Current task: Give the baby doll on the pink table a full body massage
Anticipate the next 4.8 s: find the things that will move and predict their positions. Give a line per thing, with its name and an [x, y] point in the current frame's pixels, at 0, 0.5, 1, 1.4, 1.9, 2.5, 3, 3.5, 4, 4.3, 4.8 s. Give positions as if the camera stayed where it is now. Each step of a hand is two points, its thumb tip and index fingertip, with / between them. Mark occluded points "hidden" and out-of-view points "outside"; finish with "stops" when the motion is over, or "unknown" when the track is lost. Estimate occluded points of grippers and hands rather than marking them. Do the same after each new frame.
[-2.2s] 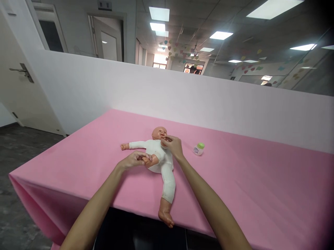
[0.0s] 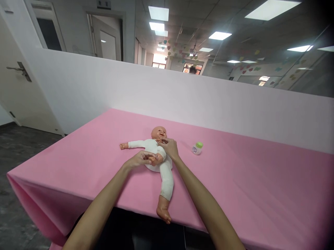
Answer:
left hand: [154, 163]/[156, 162] [126, 176]/[129, 171] [118, 191]/[123, 187] [136, 189]/[141, 185] [173, 185]/[172, 188] [137, 145]/[135, 145] [128, 145]/[125, 145] [141, 134]/[139, 133] [163, 149]/[162, 147] [163, 148]/[162, 147] [133, 137]/[132, 139]
right hand: [159, 142]/[157, 142] [183, 139]/[185, 144] [187, 149]/[191, 151] [188, 155]/[191, 159] [185, 210]/[184, 223] [187, 200]/[188, 195] [196, 203]/[190, 192] [193, 195]/[189, 183] [163, 176]/[161, 167] [165, 176]/[164, 167] [186, 209]/[185, 199]

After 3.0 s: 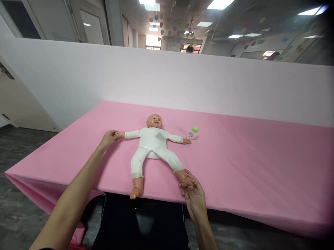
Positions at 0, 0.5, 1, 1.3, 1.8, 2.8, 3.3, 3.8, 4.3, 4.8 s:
left hand: [123, 135]/[120, 136] [134, 124]/[132, 123] [158, 136]/[158, 135] [158, 135]/[158, 134] [126, 127]/[126, 129] [157, 136]/[157, 135] [130, 124]/[129, 125] [138, 119]/[136, 120] [162, 137]/[159, 136] [147, 126]/[147, 124]
right hand: [190, 182]/[186, 174] [187, 176]/[184, 166] [157, 161]/[155, 153] [160, 161]/[159, 153] [181, 189]/[181, 180] [152, 158]/[150, 152] [181, 178]/[180, 170] [178, 177]/[175, 169] [155, 159]/[151, 155] [176, 170]/[175, 161]

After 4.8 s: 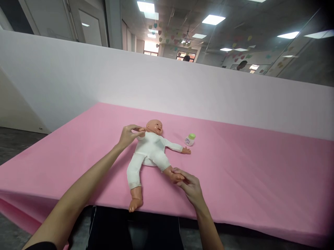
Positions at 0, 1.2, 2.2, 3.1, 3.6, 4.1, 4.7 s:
left hand: [145, 132]/[144, 130] [158, 138]/[157, 139] [121, 129]/[121, 131] [155, 138]/[154, 137] [128, 133]/[128, 132] [144, 132]/[143, 130] [156, 138]/[155, 137]
right hand: [174, 181]/[172, 171] [153, 165]/[150, 156] [179, 196]/[177, 186] [157, 169]/[154, 160] [179, 199]/[175, 192] [170, 179]/[168, 169] [157, 169]/[154, 160]

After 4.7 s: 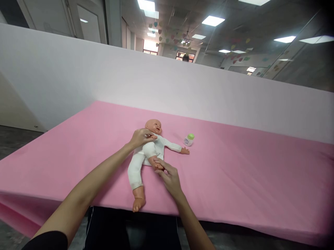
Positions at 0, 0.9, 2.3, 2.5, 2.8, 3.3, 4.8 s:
left hand: [156, 137]/[154, 136] [125, 127]/[124, 128] [117, 131]/[118, 133] [117, 130]/[117, 132] [145, 129]/[144, 127] [157, 138]/[156, 138] [119, 138]/[115, 136]
right hand: [157, 169]/[154, 160] [175, 192]/[173, 181] [175, 201]/[172, 190] [175, 199]/[171, 188] [167, 180]/[163, 170] [156, 170]/[151, 160] [174, 199]/[173, 190]

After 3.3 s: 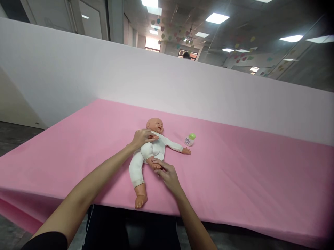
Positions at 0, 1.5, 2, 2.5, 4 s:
left hand: [158, 138]/[157, 138] [119, 137]/[116, 135] [141, 176]/[134, 159] [140, 177]/[141, 164] [157, 126]/[148, 117]
right hand: [156, 170]/[152, 160] [175, 200]/[174, 190] [166, 206]/[164, 200] [162, 208]/[159, 202] [161, 131]/[155, 134]

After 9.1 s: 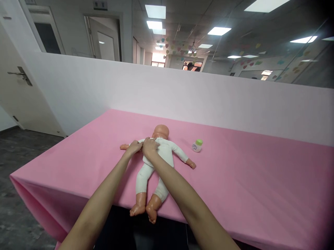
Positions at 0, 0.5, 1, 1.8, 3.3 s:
left hand: [144, 143]/[143, 147] [156, 145]/[158, 141] [155, 148]/[157, 143] [191, 144]/[195, 144] [155, 146]/[167, 148]
right hand: [142, 146]/[147, 141] [160, 145]/[159, 139] [158, 148]/[158, 141] [203, 150]/[197, 141] [163, 141]/[167, 130]

